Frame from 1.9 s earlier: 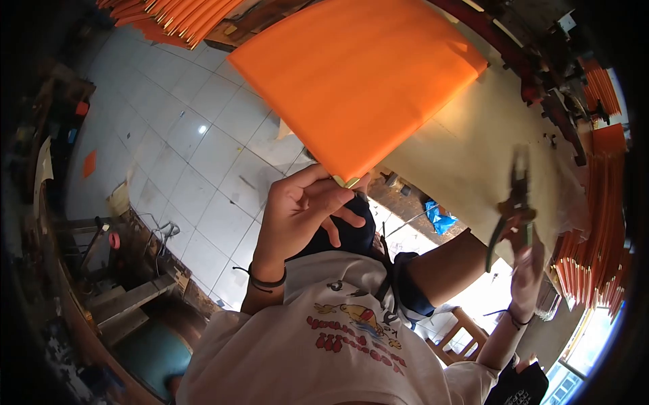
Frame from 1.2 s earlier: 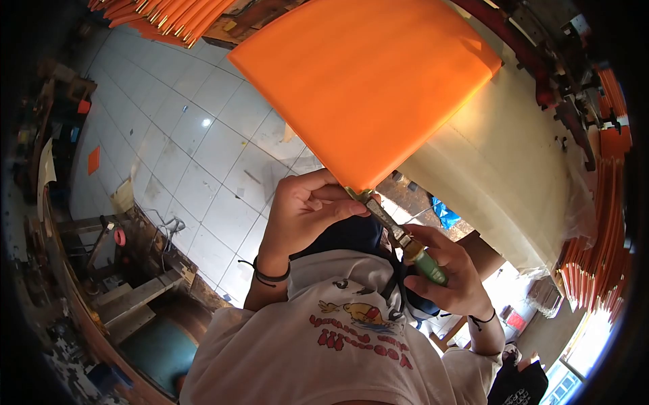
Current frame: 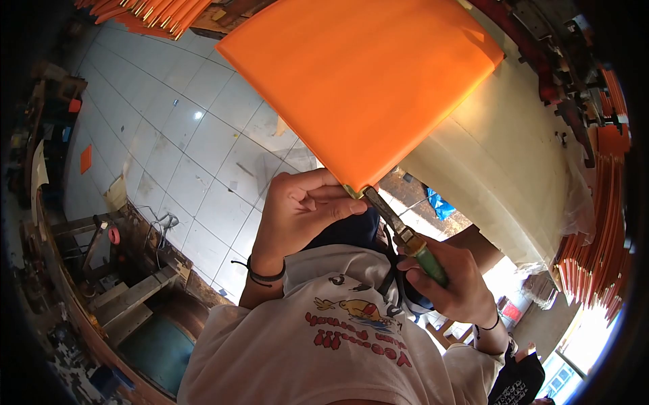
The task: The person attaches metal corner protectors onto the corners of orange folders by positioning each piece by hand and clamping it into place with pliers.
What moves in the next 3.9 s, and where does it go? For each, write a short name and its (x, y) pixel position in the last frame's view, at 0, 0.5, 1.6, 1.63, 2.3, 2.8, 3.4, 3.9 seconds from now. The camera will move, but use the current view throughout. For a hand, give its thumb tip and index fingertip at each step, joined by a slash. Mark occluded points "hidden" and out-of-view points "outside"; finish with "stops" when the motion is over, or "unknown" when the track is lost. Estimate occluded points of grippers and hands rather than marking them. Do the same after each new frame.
green-handled pliers: (408, 238) (403, 241) (395, 245) (395, 245) (393, 246) (396, 245) (399, 243) (396, 239)
right hand: (408, 278)/(404, 252) (433, 285)/(408, 228) (420, 291)/(404, 246) (420, 289)/(407, 245) (402, 276)/(397, 252) (413, 285)/(391, 256) (409, 274)/(407, 251) (412, 271)/(407, 248)

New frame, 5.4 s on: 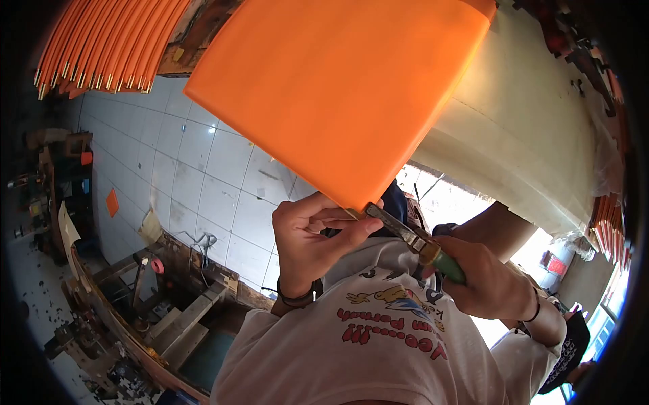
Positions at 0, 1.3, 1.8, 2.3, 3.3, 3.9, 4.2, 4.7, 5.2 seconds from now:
orange folder with gold corners: (343, 83) (348, 80) (355, 59) (400, 98) (414, 94) (393, 95) (397, 95) stops
green-handled pliers: (421, 245) (419, 243) (473, 249) (481, 248) (491, 254) stops
left hand: (373, 222)/(364, 193) (336, 197)/(358, 199) (264, 142)/(279, 135) (393, 220)/(389, 196) (473, 194)/(488, 180) (467, 205)/(486, 188) (469, 197)/(486, 192) (470, 196)/(484, 179) (472, 197)/(488, 183)
right hand: (444, 282)/(424, 260) (452, 283)/(426, 232) (482, 285)/(472, 256) (485, 281)/(478, 253) (484, 300)/(474, 269) (488, 290)/(482, 258) (481, 284)/(487, 246) (480, 284)/(487, 251) (482, 304)/(471, 268)

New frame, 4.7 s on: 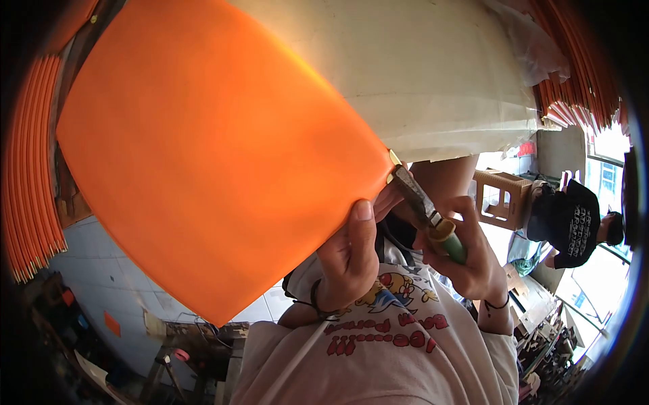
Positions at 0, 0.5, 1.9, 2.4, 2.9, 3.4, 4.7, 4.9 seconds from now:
orange folder with gold corners: (215, 150) (214, 155) (214, 153) (212, 152) (211, 150) (207, 158) (159, 224) (158, 215)
green-handled pliers: (434, 220) (431, 225) (432, 232) (430, 227) (431, 223) (426, 216) (475, 75) (460, 61)
left hand: (352, 203)/(372, 161) (352, 206)/(378, 164) (355, 210)/(385, 169) (348, 207)/(383, 167) (348, 205)/(383, 167) (348, 205)/(377, 161) (264, 313)/(267, 290) (257, 299)/(244, 303)
right hand: (434, 257)/(424, 220) (447, 275)/(413, 251) (451, 269)/(427, 241) (440, 271)/(420, 249) (435, 253)/(429, 225) (428, 248)/(426, 228) (484, 108)/(481, 84) (467, 91)/(468, 68)

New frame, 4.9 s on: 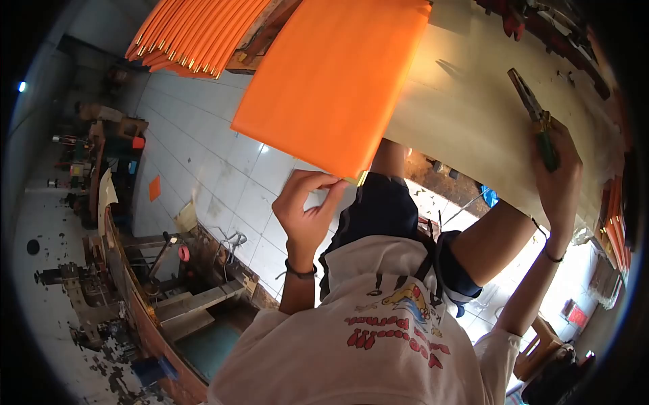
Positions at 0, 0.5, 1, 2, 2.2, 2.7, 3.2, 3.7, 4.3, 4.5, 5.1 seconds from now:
orange folder with gold corners: (335, 81) (344, 87) (351, 58) (318, 18) (322, 15) (401, 51) (420, 62) (407, 63) (391, 62) (395, 63) (407, 66)
green-handled pliers: (538, 119) (542, 124) (541, 126) (540, 129) (540, 128) (540, 127) (539, 128) (600, 192) (563, 169) (581, 188) (534, 249)
left hand: (333, 180)/(328, 166) (370, 137)/(371, 115) (391, 107)/(410, 90) (412, 35)/outside (414, 40)/(415, 0) (470, 131)/(488, 117) (457, 164)/(494, 145) (458, 149)/(484, 138) (457, 149)/(482, 136) (463, 150)/(484, 133) (495, 117)/(499, 101)
right hand: (538, 142)/(543, 127) (539, 144)/(545, 133) (539, 151)/(547, 143) (538, 152)/(548, 147) (538, 152)/(548, 147) (540, 153)/(549, 143) (540, 153)/(549, 145) (587, 190)/(595, 166) (517, 146)/(527, 130) (548, 179)/(551, 166) (515, 257)/(516, 256)

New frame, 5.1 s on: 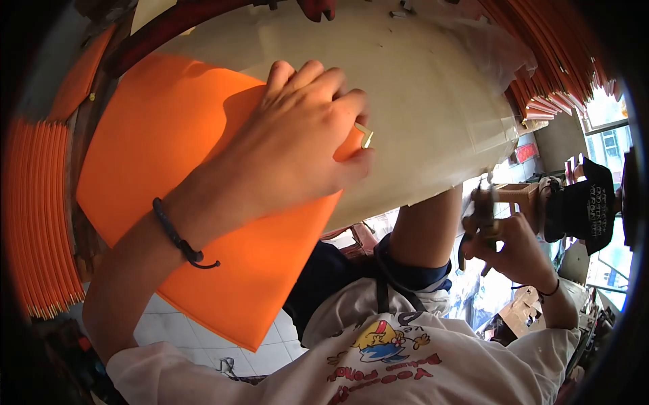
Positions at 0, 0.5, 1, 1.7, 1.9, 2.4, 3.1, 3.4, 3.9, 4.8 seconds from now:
orange folder with gold corners: (211, 182) (205, 167) (206, 152) (205, 150) (203, 153) (201, 147) (202, 145) (205, 142) (204, 148) (207, 143)
green-handled pliers: (482, 225) (477, 112) (441, 134) (432, 140) (432, 142) (429, 143) (434, 149) (436, 149) (430, 158) (437, 154)
left hand: (356, 150)/(348, 123) (345, 131)/(330, 100) (341, 128)/(334, 96) (344, 129)/(342, 104) (338, 128)/(338, 106) (361, 126)/(345, 111) (362, 128)/(349, 111) (364, 130)/(349, 110) (359, 133)/(349, 110) (353, 130)/(353, 110)
right hand: (468, 250)/(467, 244) (474, 153)/(475, 154) (450, 176)/(458, 165) (448, 171)/(444, 161) (439, 170)/(438, 166) (438, 175)/(443, 169) (443, 178)/(452, 176) (443, 177)/(450, 174) (463, 194)/(446, 187) (474, 183)/(459, 181)

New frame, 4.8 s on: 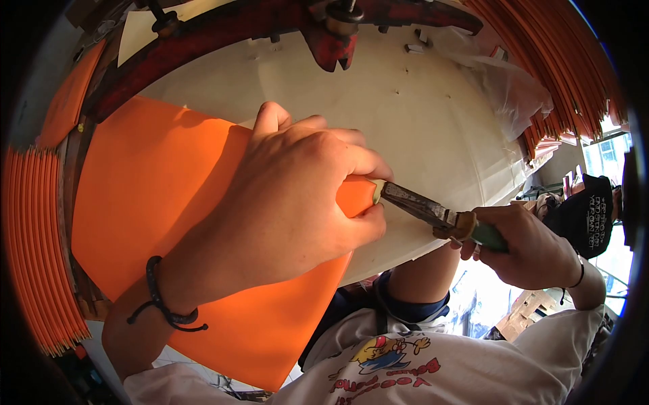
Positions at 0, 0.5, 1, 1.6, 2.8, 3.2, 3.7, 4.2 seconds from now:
orange folder with gold corners: (209, 223) (206, 224) (216, 237) (320, 285) (278, 299) (223, 292) (156, 273) (147, 274)
green-handled pliers: (448, 219) (450, 217) (447, 240) (388, 289) (390, 288) (384, 284) (384, 288) (378, 287)
left hand: (368, 210)/(368, 185) (366, 212)/(373, 184) (366, 212)/(366, 191) (358, 233)/(362, 217) (366, 287)/(358, 278) (306, 315)/(341, 252) (242, 398)/(252, 391) (209, 381)/(172, 364)
right hand: (481, 250)/(467, 248) (476, 244)/(464, 237) (489, 275)/(459, 260) (421, 303)/(399, 301) (418, 303)/(401, 302) (408, 303)/(391, 299) (406, 307)/(393, 301) (398, 304)/(388, 297)

